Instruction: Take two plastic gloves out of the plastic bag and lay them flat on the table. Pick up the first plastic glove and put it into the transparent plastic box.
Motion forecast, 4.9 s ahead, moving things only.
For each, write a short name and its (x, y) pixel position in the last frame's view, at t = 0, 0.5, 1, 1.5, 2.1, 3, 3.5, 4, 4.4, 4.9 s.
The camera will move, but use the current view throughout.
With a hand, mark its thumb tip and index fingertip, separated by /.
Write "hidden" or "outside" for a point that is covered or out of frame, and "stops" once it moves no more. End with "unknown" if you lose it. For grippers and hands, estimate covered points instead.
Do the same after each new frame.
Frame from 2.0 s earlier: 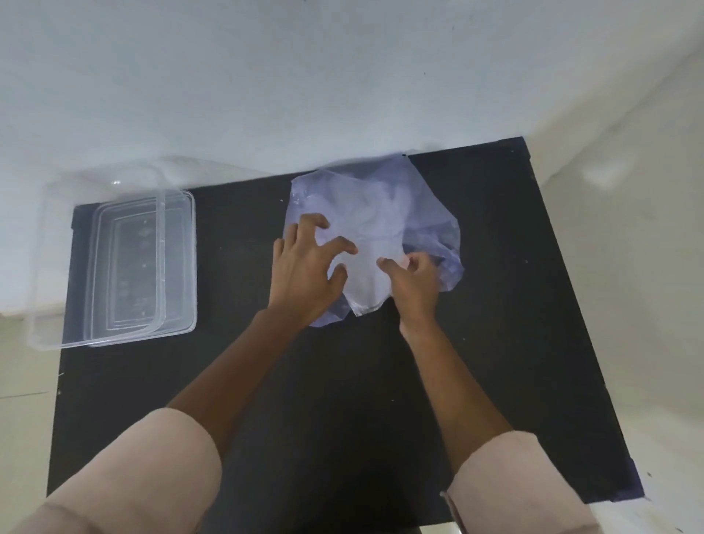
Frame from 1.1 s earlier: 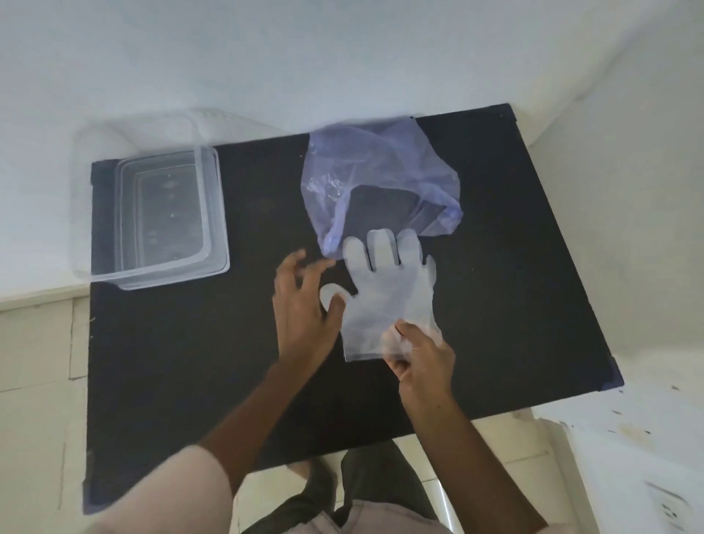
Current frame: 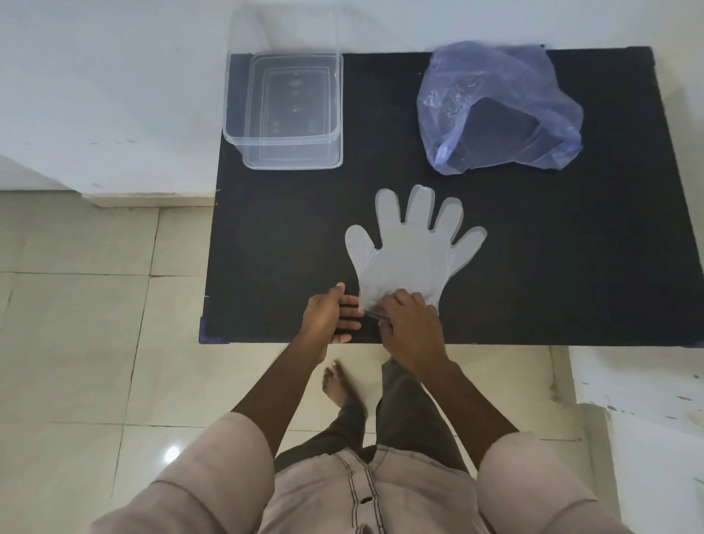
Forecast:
clear plastic glove: (412, 255) (412, 255) (412, 255) (412, 255) (411, 254) (408, 253) (407, 253) (416, 251) (462, 203) (495, 174)
clear plastic glove: (412, 259) (412, 258) (412, 258) (412, 258) (412, 258) (377, 286) (382, 283) (396, 275) (405, 260) (405, 269)
left hand: (343, 288)/(360, 305) (354, 306)/(360, 306) (354, 293)/(363, 300) (357, 301)/(362, 300) (371, 295)/(366, 302) (354, 294)/(347, 282) (395, 343)/(376, 298) (397, 344)/(378, 290) (396, 343)/(379, 289) (420, 253)/(414, 218)
right hand: (381, 316)/(382, 305) (380, 317)/(384, 299) (380, 317)/(384, 300) (381, 317)/(384, 300) (373, 304)/(383, 298) (405, 270)/(407, 280) (407, 265)/(411, 272) (437, 230)/(439, 236) (507, 144)/(501, 162) (520, 111)/(523, 129)

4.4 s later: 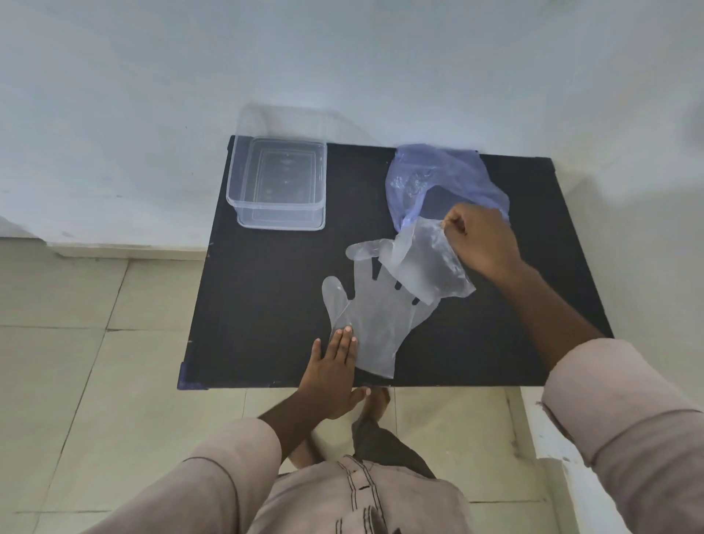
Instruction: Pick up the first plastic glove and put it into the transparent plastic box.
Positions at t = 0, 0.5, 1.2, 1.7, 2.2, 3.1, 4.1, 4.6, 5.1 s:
clear plastic glove: (424, 261) (446, 240) (441, 228) (429, 219) (434, 210) (400, 229) (297, 118) (254, 17) (273, 102)
left hand: (370, 385)/(355, 335) (393, 299)/(387, 271) (429, 181)/(429, 171) (395, 178)/(393, 177) (410, 171)/(407, 169) (370, 167)/(368, 169) (262, 79)/(269, 84) outside (252, 116)/(258, 122)
right hand: (454, 220)/(451, 232) (460, 199)/(462, 211) (475, 242)/(482, 204) (492, 177)/(486, 185) (498, 175)/(498, 187) (460, 180)/(462, 183) (327, 86)/(325, 82) (299, 3)/(301, 5) (296, 127)/(298, 133)

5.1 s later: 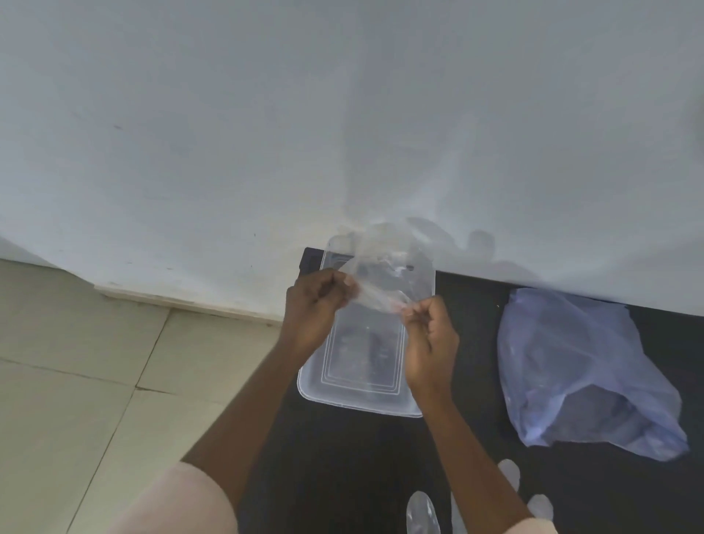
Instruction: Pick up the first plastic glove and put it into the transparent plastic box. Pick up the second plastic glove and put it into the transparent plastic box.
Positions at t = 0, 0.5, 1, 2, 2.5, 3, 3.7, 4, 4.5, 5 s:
clear plastic glove: (383, 270) (378, 285) (372, 308) (374, 325) (376, 325) (375, 327) (373, 346) stops
clear plastic glove: (456, 526) (456, 526) (456, 526) (456, 526) (456, 526) (456, 526) (456, 526) (456, 526) (456, 526) outside
left hand: (350, 281)/(356, 289) (356, 299)/(357, 306) (346, 352)/(364, 317) (360, 362)/(365, 341) (350, 379)/(359, 330) (358, 370)/(360, 328) (372, 309)/(376, 296) (388, 340)/(395, 328) outside/(523, 520) outside
right hand: (410, 307)/(413, 321) (397, 315)/(398, 321) (383, 353)/(375, 324) (381, 361)/(372, 343) (373, 353)/(394, 322) (375, 346)/(394, 314) (390, 341)/(391, 323) (415, 346)/(409, 338) (545, 533)/(527, 509) outside

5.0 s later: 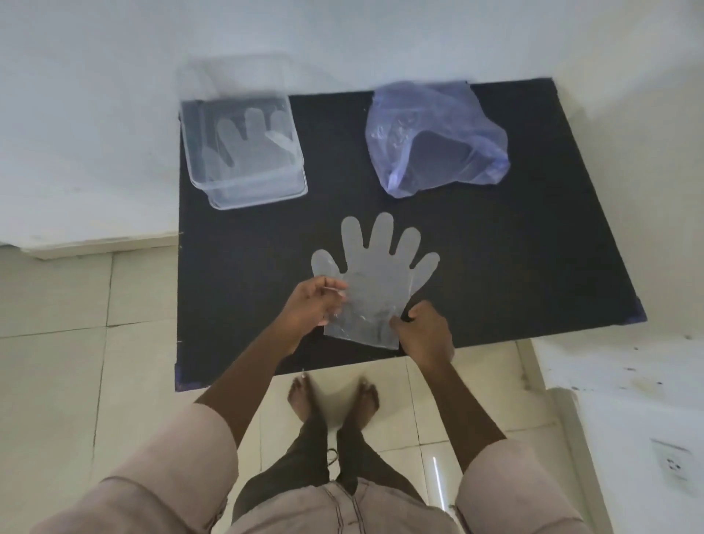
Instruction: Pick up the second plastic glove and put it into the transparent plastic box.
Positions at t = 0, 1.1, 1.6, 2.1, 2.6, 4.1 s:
clear plastic glove: (373, 284) (378, 282) (373, 292) (376, 279) (361, 270) outside
left hand: (342, 297)/(346, 292) (338, 302)/(336, 298) (339, 288)/(342, 279) (352, 245)/(353, 238) (329, 209)/(336, 211) outside
right hand: (394, 318)/(410, 319) (393, 341)/(419, 302) (409, 299)/(411, 287) (432, 250)/(424, 257) (411, 208)/(398, 208) outside

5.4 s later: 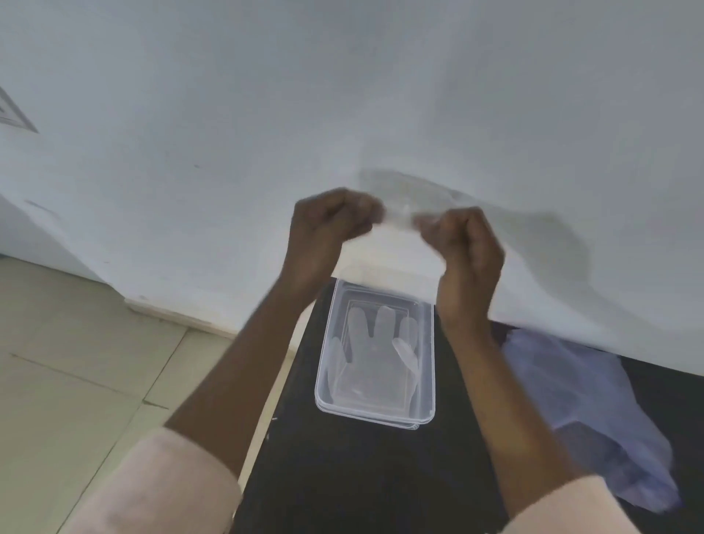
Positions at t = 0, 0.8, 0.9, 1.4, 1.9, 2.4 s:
clear plastic glove: (396, 231) (381, 325) (380, 327) (378, 345) stops
left hand: (367, 210)/(380, 215) (366, 336)/(371, 343) (365, 342)/(370, 348) (355, 388)/(367, 367) (365, 389)/(370, 367) (368, 398)/(374, 366)
right hand: (439, 223)/(437, 238) (396, 344)/(390, 353) (398, 346)/(392, 356) (392, 386)/(386, 376) (386, 352)/(377, 344) (388, 332)/(378, 307)

